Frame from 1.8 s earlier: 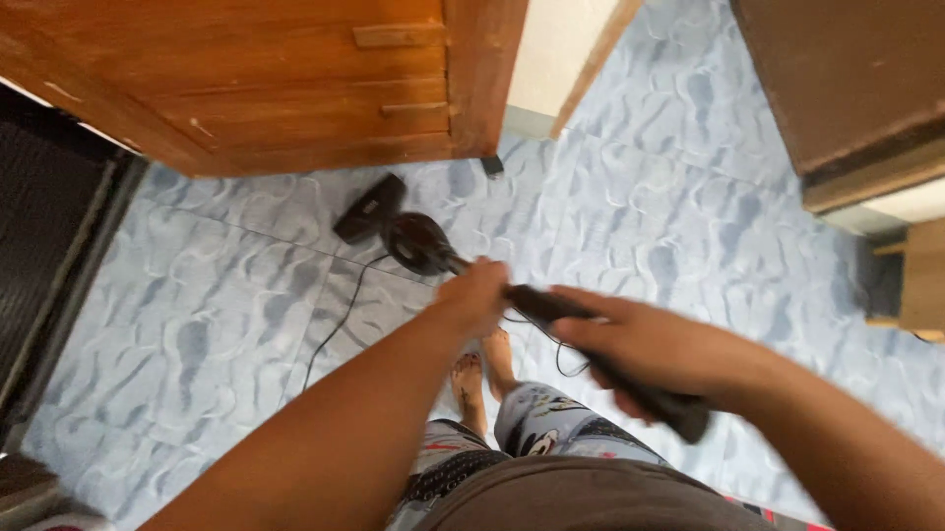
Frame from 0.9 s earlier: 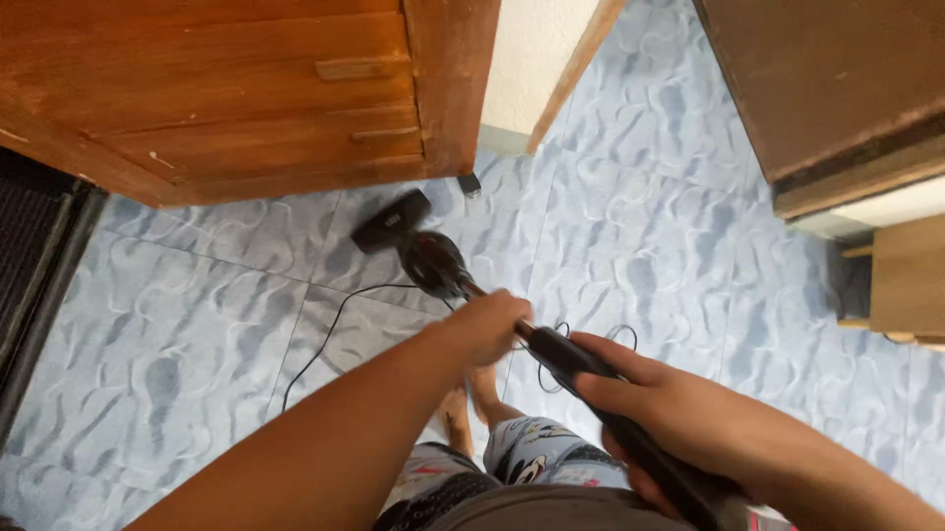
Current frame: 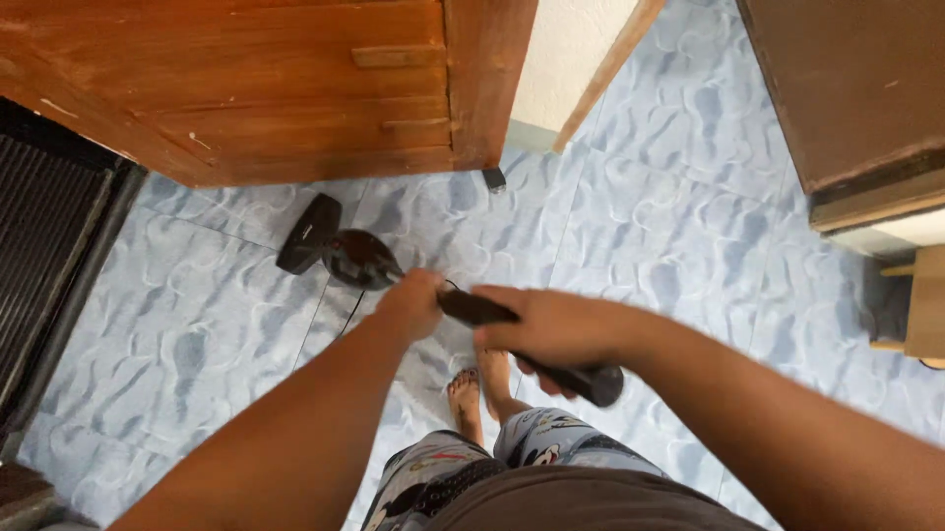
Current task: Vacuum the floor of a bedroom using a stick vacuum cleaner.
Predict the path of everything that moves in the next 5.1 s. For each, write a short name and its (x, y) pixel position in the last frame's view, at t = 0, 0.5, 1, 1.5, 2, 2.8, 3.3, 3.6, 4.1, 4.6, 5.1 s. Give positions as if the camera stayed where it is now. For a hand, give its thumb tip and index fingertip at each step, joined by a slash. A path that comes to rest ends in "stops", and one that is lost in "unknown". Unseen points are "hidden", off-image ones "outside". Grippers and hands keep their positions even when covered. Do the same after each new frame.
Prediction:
black stick vacuum cleaner: (390, 274) (411, 294) (58, 270) (85, 266) outside outside outside outside outside outside hidden
left hand: (445, 302)/(446, 296) (519, 317)/(512, 312) (294, 298)/(291, 290) (331, 278)/(334, 269) (238, 239)/(231, 230) (200, 277)/(152, 242) (178, 316)/(113, 286) (161, 320)/(87, 281) (190, 370)/(124, 348) (73, 436)/(59, 435) outside
right hand: (479, 340)/(469, 306) (600, 366)/(579, 318) (238, 334)/(251, 290) (311, 267)/(347, 249) (105, 228)/(151, 217) (89, 277)/(117, 247) (88, 281)/(120, 252) (104, 308)/(90, 267) (109, 356)/(66, 337) outside outside

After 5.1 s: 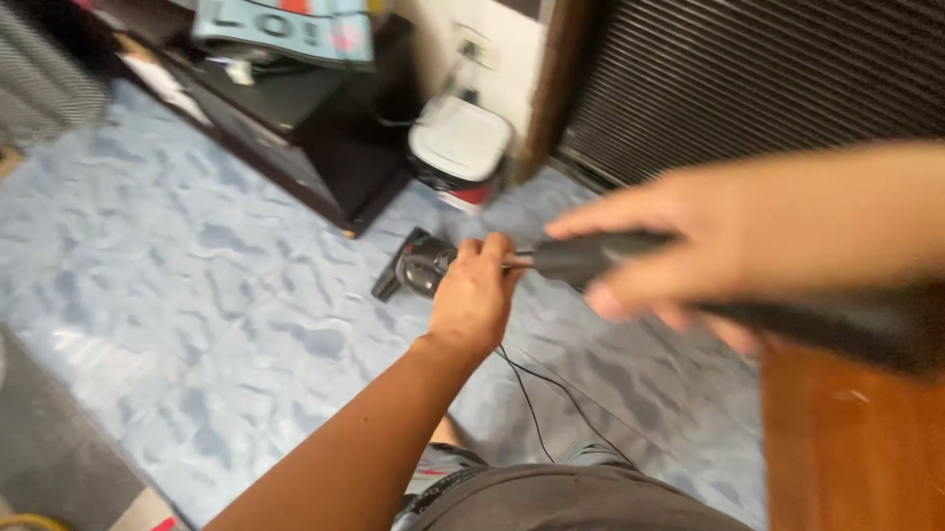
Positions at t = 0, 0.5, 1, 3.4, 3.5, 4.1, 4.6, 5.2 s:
black stick vacuum cleaner: (518, 260) (202, 180) (134, 179) (70, 156) (70, 156) (70, 156) hidden hidden
blue HELLO paw-print doormat: (283, 25) (283, 25) (283, 25) outside (350, 40) (635, 176) (654, 248) (702, 261)
left hand: (519, 272)/(509, 251) (260, 191)/(252, 201) (215, 218)/(209, 234) outside outside (577, 132)/(580, 116) (732, 152)/(720, 125) (815, 219)/(805, 202)
right hand: (582, 318)/(557, 241) outside/(142, 70) (316, 4)/(319, 5) unknown

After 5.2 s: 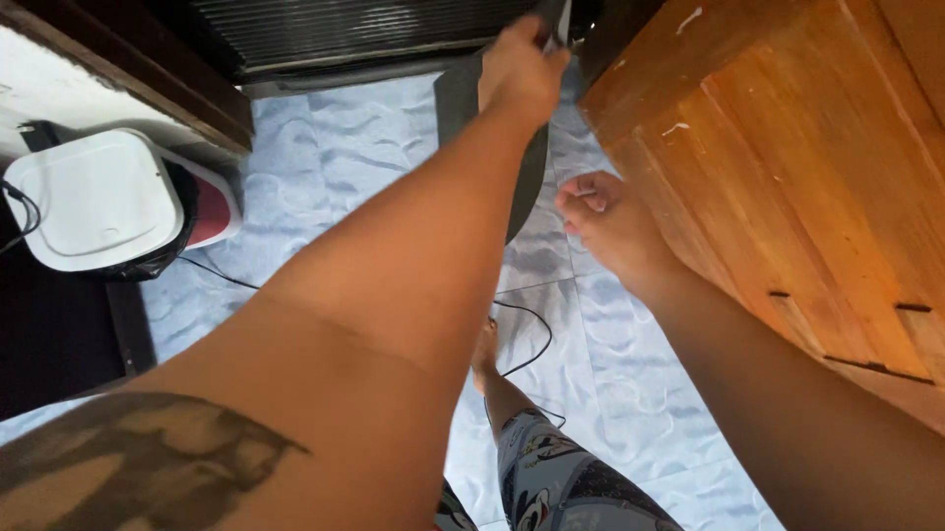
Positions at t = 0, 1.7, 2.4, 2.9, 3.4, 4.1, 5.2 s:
black stick vacuum cleaner: hidden outside hidden outside (695, 290) (849, 330) (872, 377)
blue HELLO paw-print doormat: (495, 133) (462, 175) stops
left hand: (564, 54)/(539, 28) outside (842, 408)/(775, 345) (801, 333)/(779, 307) (618, 271)/(615, 261) (740, 307)/(745, 295) (762, 349)/(767, 332)
right hand: (560, 198)/(562, 196) outside unknown

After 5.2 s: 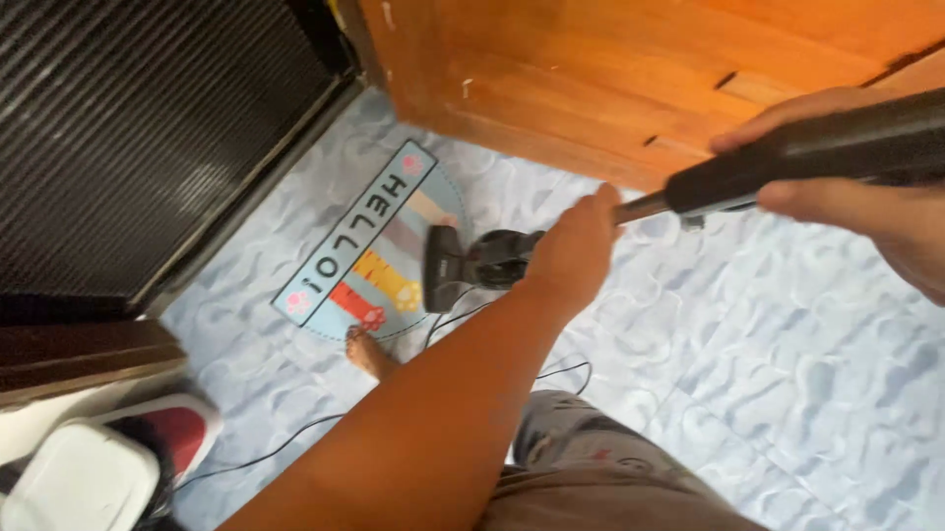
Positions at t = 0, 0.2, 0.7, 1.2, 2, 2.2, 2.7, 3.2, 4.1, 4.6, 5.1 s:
black stick vacuum cleaner: (635, 209) (670, 205) (625, 140) (413, 139) (491, 508) (504, 492) (532, 429) (425, 451) (358, 517) outside outside
left hand: (611, 224)/(604, 208) (649, 224)/(639, 206) (598, 171)/(590, 155) (439, 174)/(441, 164) (485, 462)/(500, 468) (496, 446)/(521, 464) (535, 411)/(541, 433) (371, 458)/(360, 482) (282, 512)/outside (445, 500)/outside outside
right hand: (754, 200)/(723, 150) (817, 159)/(777, 140) (778, 98)/(751, 79) (414, 105)/(443, 78) outside outside (441, 484)/(506, 530) outside/(225, 485) outside outside outside

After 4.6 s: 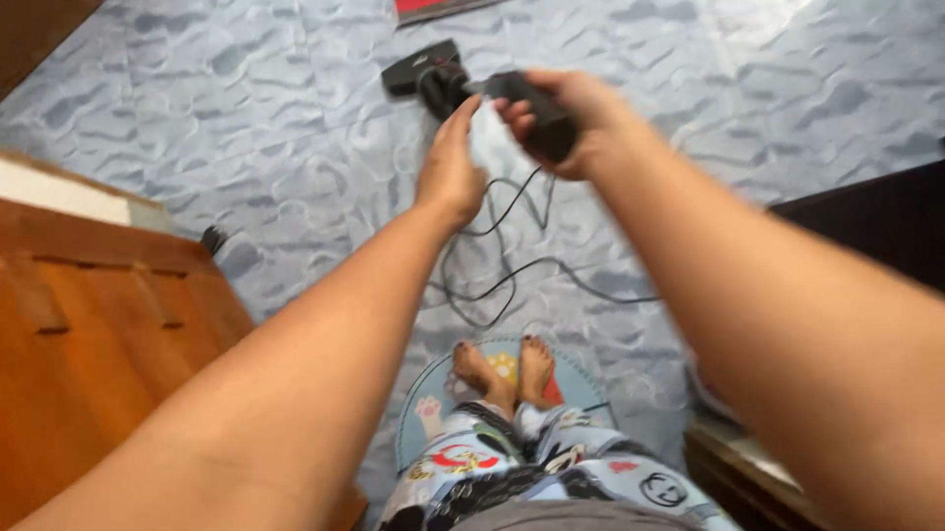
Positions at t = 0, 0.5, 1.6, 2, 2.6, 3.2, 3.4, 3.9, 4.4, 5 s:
black stick vacuum cleaner: (478, 91) (585, 138) outside outside (496, 9) (625, 96) outside outside outside outside
left hand: (478, 170)/(482, 98) (629, 165)/(662, 134) (380, 77)/(408, 32) (403, 51)/outside (468, 106)/(516, 82) (579, 172)/(599, 171) (617, 75)/(635, 79) outside outside outside
right hand: (528, 74)/(505, 99) (728, 155)/(685, 192) (432, 39)/(399, 56) (432, 23)/(460, 31) (458, 55)/(489, 73) (589, 205)/(600, 213) (653, 41)/(654, 76) outside outside outside

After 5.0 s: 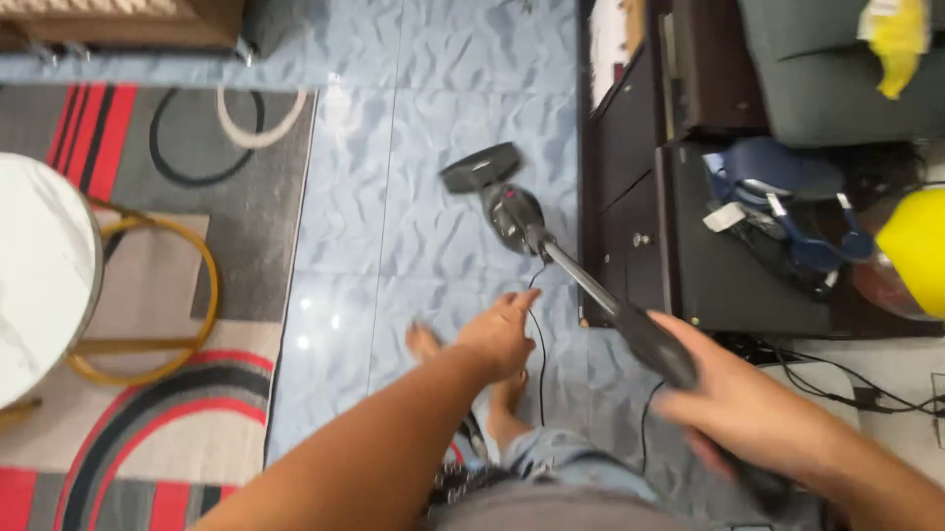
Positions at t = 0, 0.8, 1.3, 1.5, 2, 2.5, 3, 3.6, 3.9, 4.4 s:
black stick vacuum cleaner: (569, 265) (400, 190) (388, 172) (464, 197) (391, 105) (367, 103) (368, 111) (372, 120) (398, 131) (383, 108)
left hand: (532, 350)/(538, 290) (455, 244)/(457, 234) (448, 229)/(444, 213) (502, 229)/(506, 224) (460, 150)/(456, 131) (435, 141)/(431, 129) (436, 156)/(434, 141) (436, 167)/(434, 151) (461, 171)/(459, 160) (449, 154)/(444, 139)
right hand: (650, 400)/(649, 321) (522, 293)/(495, 217) (478, 248)/(468, 194) (592, 292)/(581, 232) (454, 156)/(483, 124) (415, 145)/(451, 112) (409, 159)/(445, 126) (423, 180)/(455, 138) (475, 190)/(499, 150) (448, 161)/(471, 126)

